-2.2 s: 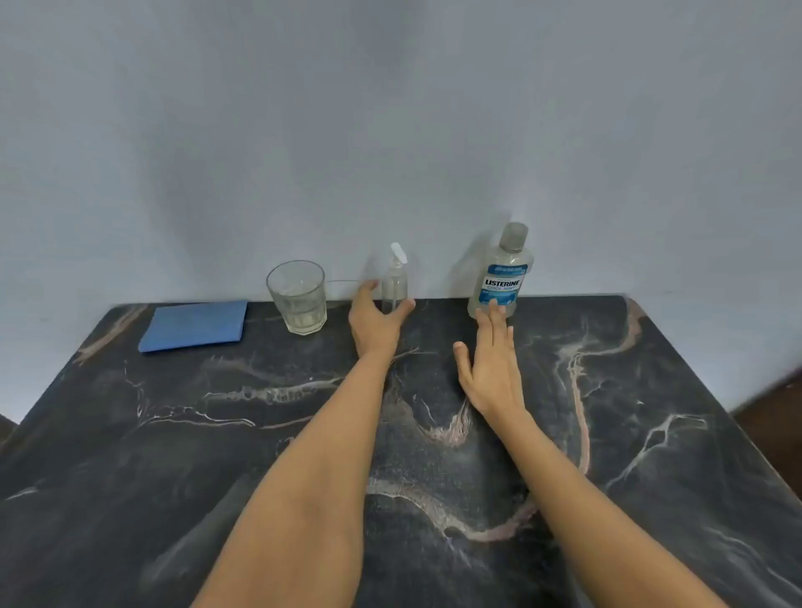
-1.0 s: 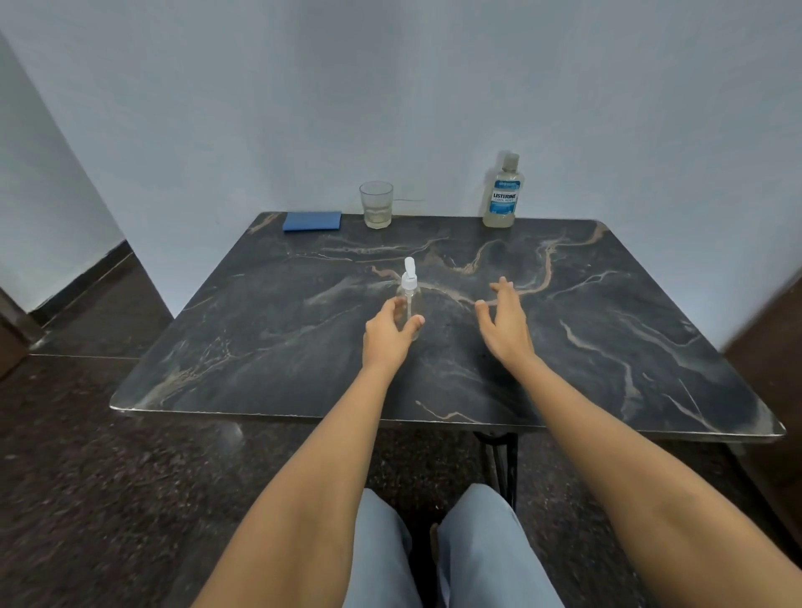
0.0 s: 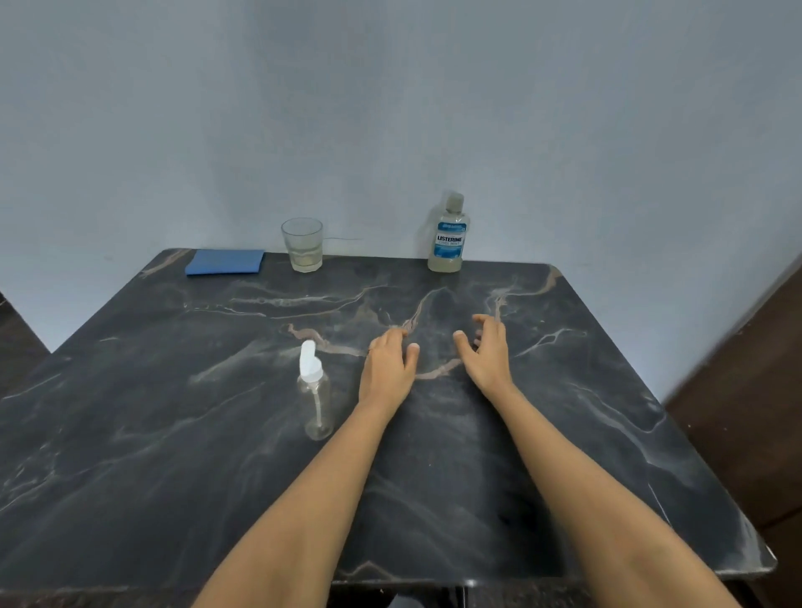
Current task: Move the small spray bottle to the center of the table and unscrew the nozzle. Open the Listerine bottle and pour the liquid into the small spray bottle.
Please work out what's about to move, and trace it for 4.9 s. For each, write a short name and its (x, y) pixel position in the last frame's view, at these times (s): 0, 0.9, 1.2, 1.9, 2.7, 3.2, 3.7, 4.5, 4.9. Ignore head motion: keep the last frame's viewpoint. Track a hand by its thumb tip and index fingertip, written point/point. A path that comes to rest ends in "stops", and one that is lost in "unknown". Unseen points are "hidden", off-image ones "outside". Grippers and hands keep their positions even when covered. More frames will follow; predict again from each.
white pump nozzle: (309, 366) (309, 366) (309, 366) (309, 366) (316, 357) (311, 361) (311, 358) (385, 402) (378, 412)
Listerine bottle: (449, 241) (451, 253) (467, 308) (494, 390) (494, 401) stops
translucent bottle cap: (455, 202) (457, 213) (477, 262) (509, 333) (512, 344) stops
left hand: (411, 343)/(406, 338) (408, 324)/(406, 336) (406, 344)/(402, 356) (368, 435)/(366, 446) (338, 416)/(319, 394) (334, 415)/(324, 398) (335, 414)/(322, 395) (343, 422)/(316, 389) (333, 415)/(290, 385)
right hand: (459, 333)/(473, 318) (443, 274)/(453, 262) (456, 331)/(467, 311) (480, 420)/(491, 388) (316, 380)/(345, 358) (301, 370)/(308, 352) (307, 366)/(307, 347) (366, 408)/(399, 401) (395, 373)/(417, 371)

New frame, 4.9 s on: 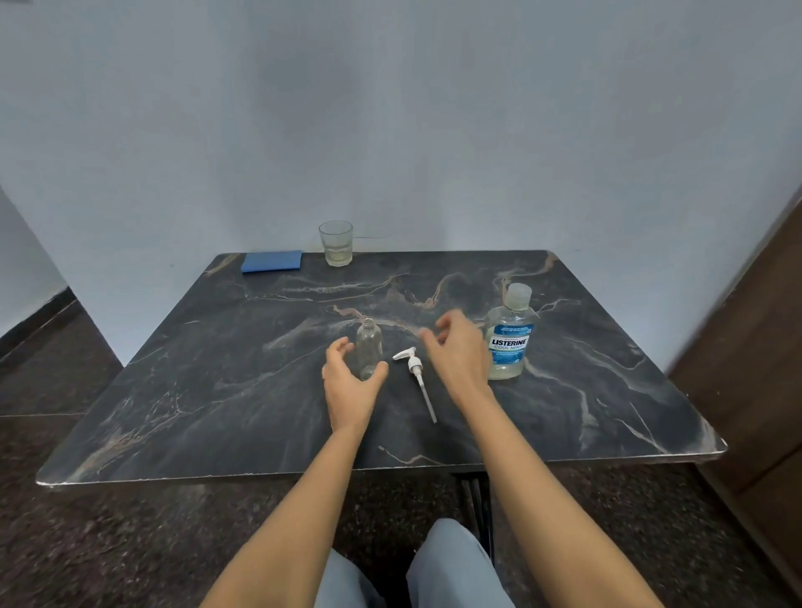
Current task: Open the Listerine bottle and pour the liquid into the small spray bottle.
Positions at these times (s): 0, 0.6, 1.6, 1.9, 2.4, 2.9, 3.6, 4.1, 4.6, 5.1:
Listerine bottle: (508, 342) (506, 344) (505, 343) (502, 344) (506, 343) (507, 344) (506, 346) (507, 345) (494, 347) (424, 337)
translucent bottle cap: (518, 296) hidden hidden hidden hidden (518, 297) (555, 344) (547, 366) stops
left hand: (381, 363)/(347, 342) (513, 358)/(462, 314) (522, 366)/(507, 346) (520, 369)/(508, 352) (519, 366)/(507, 347) (520, 373)/(509, 351) (525, 372)/(501, 338) (398, 355)/(350, 343) (379, 370)/(360, 356) (377, 375)/(355, 355)
right hand: (429, 323)/(445, 323) (494, 275)/(523, 292) (486, 280)/(518, 298) (494, 271)/(521, 301) (501, 278)/(525, 300) (514, 306)/(491, 293) (549, 347)/(561, 347) (523, 356)/(545, 313) (487, 364)/(500, 333) (435, 352)/(424, 317)

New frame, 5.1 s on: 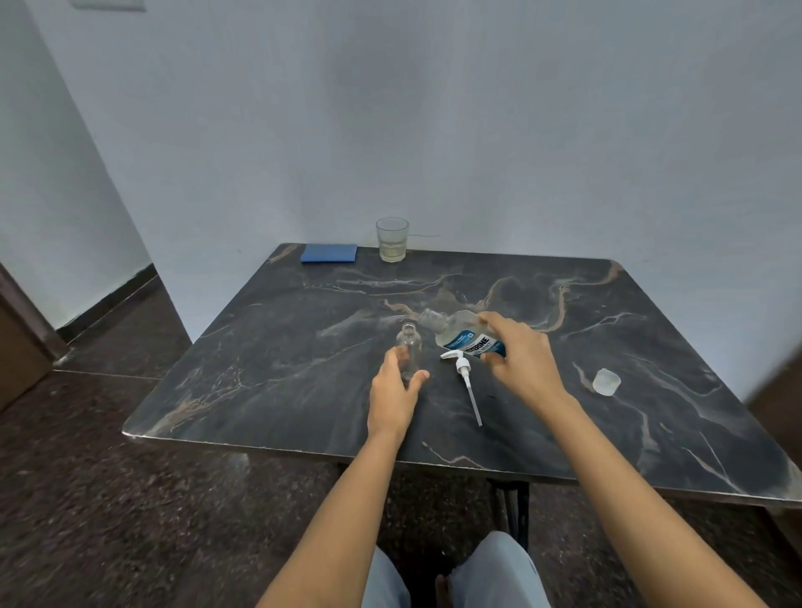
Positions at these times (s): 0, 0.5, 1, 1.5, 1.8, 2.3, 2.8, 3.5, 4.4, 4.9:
Listerine bottle: (476, 338) (470, 335) (470, 331) (469, 329) stops
right hand: (487, 355)/(478, 318) (487, 347)/(473, 311) (486, 339)/(470, 301) (488, 335)/(469, 296) (488, 333)/(468, 296) (490, 328)/(468, 292) (487, 327)/(466, 293) stops

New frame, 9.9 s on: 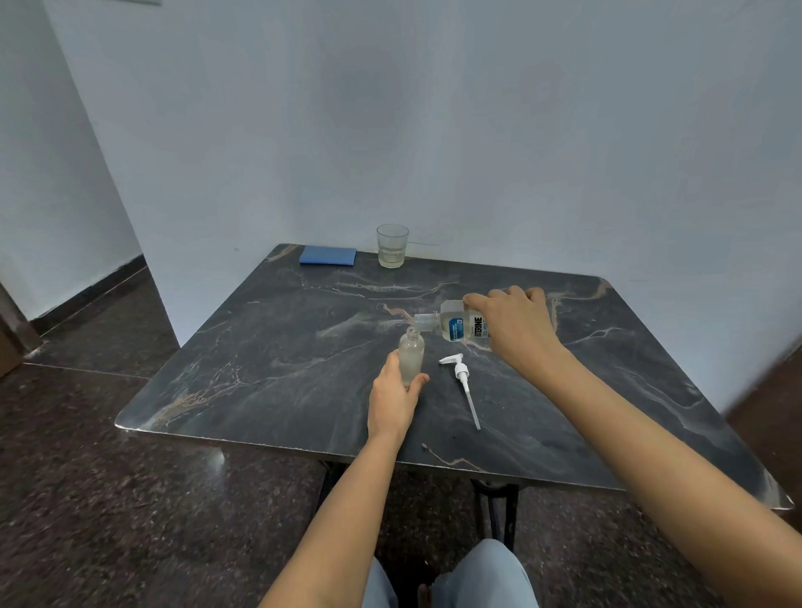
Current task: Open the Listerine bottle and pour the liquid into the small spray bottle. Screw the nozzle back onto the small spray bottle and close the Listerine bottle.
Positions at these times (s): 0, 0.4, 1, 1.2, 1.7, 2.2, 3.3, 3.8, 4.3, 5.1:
white pump nozzle: (461, 371) (461, 371) (461, 371) (461, 371) (461, 371) (461, 371) (461, 371) (461, 371) (449, 356) (432, 282)
Listerine bottle: (472, 322) (472, 322) (472, 322) (473, 323) (472, 321) (472, 321) (521, 355) stops
right hand: (495, 318)/(467, 293) (494, 317)/(467, 292) (496, 316)/(467, 291) (498, 317)/(467, 291) (495, 316)/(467, 290) (495, 315)/(467, 289) (514, 370)/(526, 341) (510, 388)/(517, 373) (455, 353)/(454, 344) (426, 290)/(437, 279)

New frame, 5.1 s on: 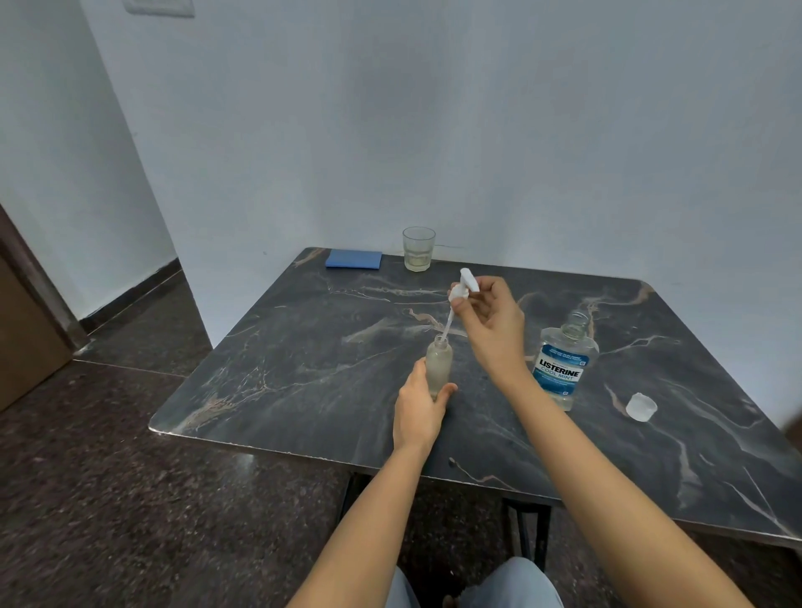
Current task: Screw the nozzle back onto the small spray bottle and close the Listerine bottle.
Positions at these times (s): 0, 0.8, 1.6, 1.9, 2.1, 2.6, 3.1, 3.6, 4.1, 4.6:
white pump nozzle: (461, 290) (444, 330) stops
right hand: (455, 298)/(466, 286) (438, 342)/(445, 329) (457, 341)/(448, 321) (458, 341)/(456, 323) (452, 341)/(447, 319) (439, 340)/(435, 319) (439, 345)/(433, 329) (438, 345)/(429, 331) (440, 340)/(440, 323) (445, 337)/(450, 321)

